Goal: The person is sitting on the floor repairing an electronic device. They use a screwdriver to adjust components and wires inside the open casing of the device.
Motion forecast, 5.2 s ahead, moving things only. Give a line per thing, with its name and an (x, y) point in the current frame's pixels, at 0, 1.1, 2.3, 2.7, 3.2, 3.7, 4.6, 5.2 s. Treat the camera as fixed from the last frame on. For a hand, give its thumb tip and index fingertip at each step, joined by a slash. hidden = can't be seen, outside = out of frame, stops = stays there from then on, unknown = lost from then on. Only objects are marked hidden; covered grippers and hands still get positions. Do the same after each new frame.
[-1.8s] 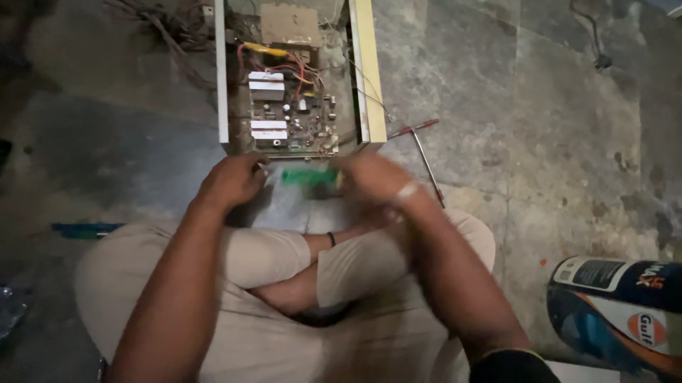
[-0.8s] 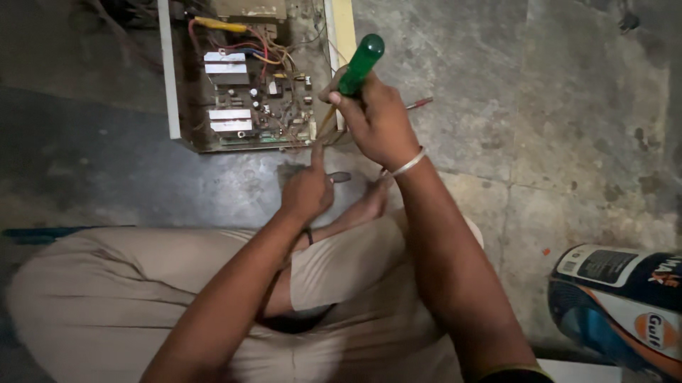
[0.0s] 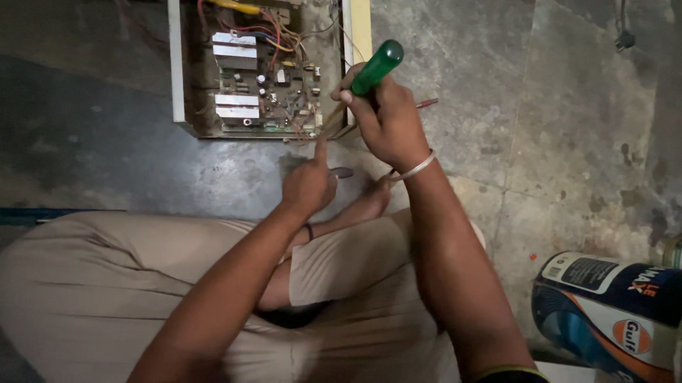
left hand: (334, 179)/(318, 133) (340, 174)/(312, 134) (331, 113)/(334, 100) (330, 116)/(332, 102) (337, 110)/(332, 98) (338, 113)/(336, 104) (337, 111)/(336, 94) (346, 106)/(335, 93)
right hand: (347, 93)/(348, 82) (344, 100)/(346, 88) (356, 83)/(373, 28) (407, 20)/(379, 65) (401, 37)/(375, 22) (418, 26)/(378, 34) (383, 40)/(369, 32) (395, 43)/(375, 34)

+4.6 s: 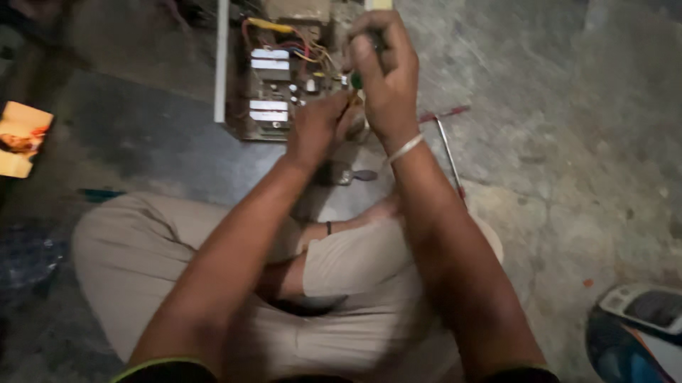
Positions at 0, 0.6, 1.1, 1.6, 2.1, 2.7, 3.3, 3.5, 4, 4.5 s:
green-handled screwdriver with yellow shaft: (356, 87) (358, 83) (347, 82) (349, 84) (353, 81) (341, 89) (344, 90) (347, 86) (348, 91) (353, 90)
left hand: (354, 111)/(353, 95) (361, 105)/(351, 94) (353, 108)/(334, 96) (359, 152)/(355, 153) (375, 172)/(371, 154) (348, 165)/(337, 140) (351, 163)/(338, 138) (352, 157)/(343, 137) (346, 147)/(347, 137) (345, 158)/(342, 160)
right hand: (370, 37)/(362, 32) (378, 38)/(370, 34) (377, 34)/(354, 36) (393, 33)/(362, 41) (406, 17)/(361, 32) (385, 34)/(363, 34) (407, 20)/(367, 41) (413, 20)/(372, 40) (420, 19)/(381, 37) (421, 25)/(379, 45)

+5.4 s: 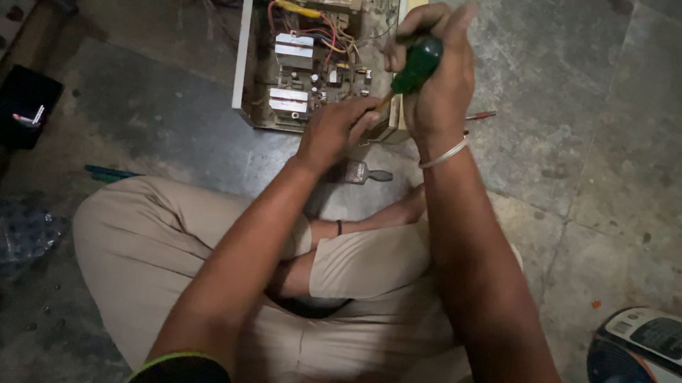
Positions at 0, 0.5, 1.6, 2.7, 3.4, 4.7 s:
green-handled screwdriver with yellow shaft: (393, 93) (386, 83) (394, 92) (405, 96) (391, 79) (395, 80)
left hand: (377, 117)/(379, 100) (382, 115)/(364, 103) (384, 120)/(382, 112) (360, 125)/(358, 121) (354, 121)/(356, 114) (354, 122)/(357, 120)
right hand: (478, 13)/(410, 35) (425, 40)/(407, 20) (483, 18)/(419, 27) (503, 20)/(416, 65) (483, 15)/(420, 60) (460, 25)/(428, 14)

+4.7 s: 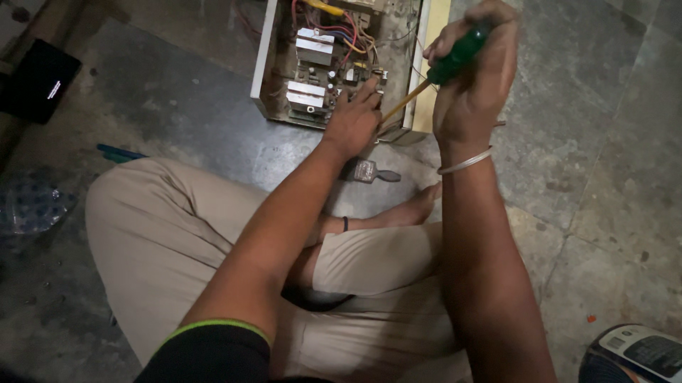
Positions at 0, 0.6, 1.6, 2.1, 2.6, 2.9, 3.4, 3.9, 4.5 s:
green-handled screwdriver with yellow shaft: (429, 81) (440, 77) (475, 78) (464, 84) (451, 89) (394, 70) (297, 61) (283, 77) (283, 80)
left hand: (370, 123)/(373, 122) (373, 127)/(373, 122) (255, 148)/(248, 133) (220, 128)/(211, 117) (240, 74)/(236, 67) (256, 83)/(258, 69) (273, 97)/(283, 70) (286, 104)/(285, 90) (284, 107)/(285, 93)
right hand: (503, 32)/(469, 20) (545, 26)/(481, 29) (610, 51)/(548, 43) (592, 55)/(527, 59) (593, 65)/(517, 70) (546, 18)/(465, 38) outside/(330, 32) (295, 35)/(271, 53) (292, 45)/(272, 57)

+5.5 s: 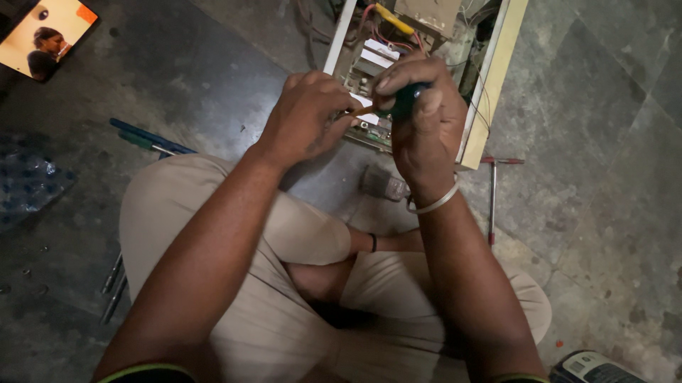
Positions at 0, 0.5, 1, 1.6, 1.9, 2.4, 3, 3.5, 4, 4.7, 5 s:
green-handled screwdriver with yellow shaft: (379, 107) (372, 100) (372, 88) (370, 90) (362, 83) (366, 93) (367, 92) (370, 100) (357, 109) (347, 109) (347, 118)
left hand: (354, 122)/(357, 108) (351, 118)/(354, 107) (353, 110)/(352, 95) (356, 109)/(344, 96) (354, 105)/(348, 81) (362, 108)/(360, 92) (370, 336)/(354, 323) (373, 292)/(334, 295) (330, 131)/(325, 122) (326, 122)/(322, 124) (326, 122)/(324, 125)
right hand: (435, 97)/(393, 95) (409, 75)/(388, 59) (435, 14)/(396, 59) (421, 11)/(378, 19) (437, 46)/(375, 38) (374, 50)/(408, 56) (382, 68)/(387, 53) (385, 88)/(375, 53) (350, 81)/(367, 54) (367, 106)/(358, 50) (352, 111)/(356, 60)

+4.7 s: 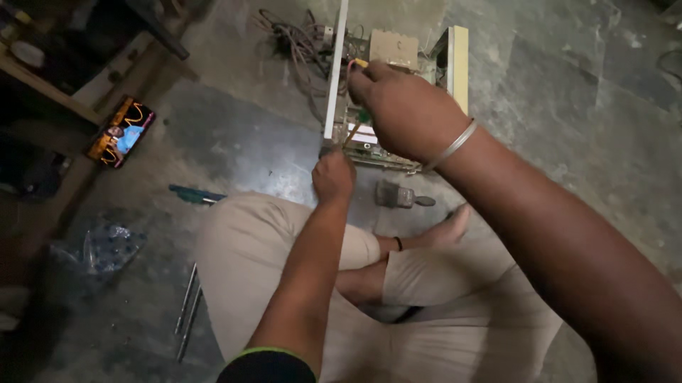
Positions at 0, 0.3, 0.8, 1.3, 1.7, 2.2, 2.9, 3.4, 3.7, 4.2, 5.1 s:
green-handled screwdriver with yellow shaft: (360, 121) (361, 128) (363, 122) (364, 127) (362, 134) (362, 134) (389, 140) (491, 169) (469, 180) (432, 194) (389, 266)
left hand: (343, 156)/(340, 158) (343, 156)/(342, 159) (343, 152)/(341, 153) (344, 152)/(339, 154) (341, 152)/(336, 152) (339, 153)/(335, 150) (340, 152)/(333, 150) (343, 152)/(331, 146) (342, 151)/(334, 148) (342, 148)/(335, 156) (347, 148)/(340, 154)
right hand: (374, 115)/(359, 81) (364, 121)/(359, 89) (371, 120)/(367, 86) (373, 118)/(364, 76) (373, 118)/(384, 103) (368, 123)/(387, 101) (398, 143)/(408, 117) (523, 153)/(537, 147) (490, 165)/(502, 161) (435, 204)/(441, 189) (387, 355)/(376, 340)

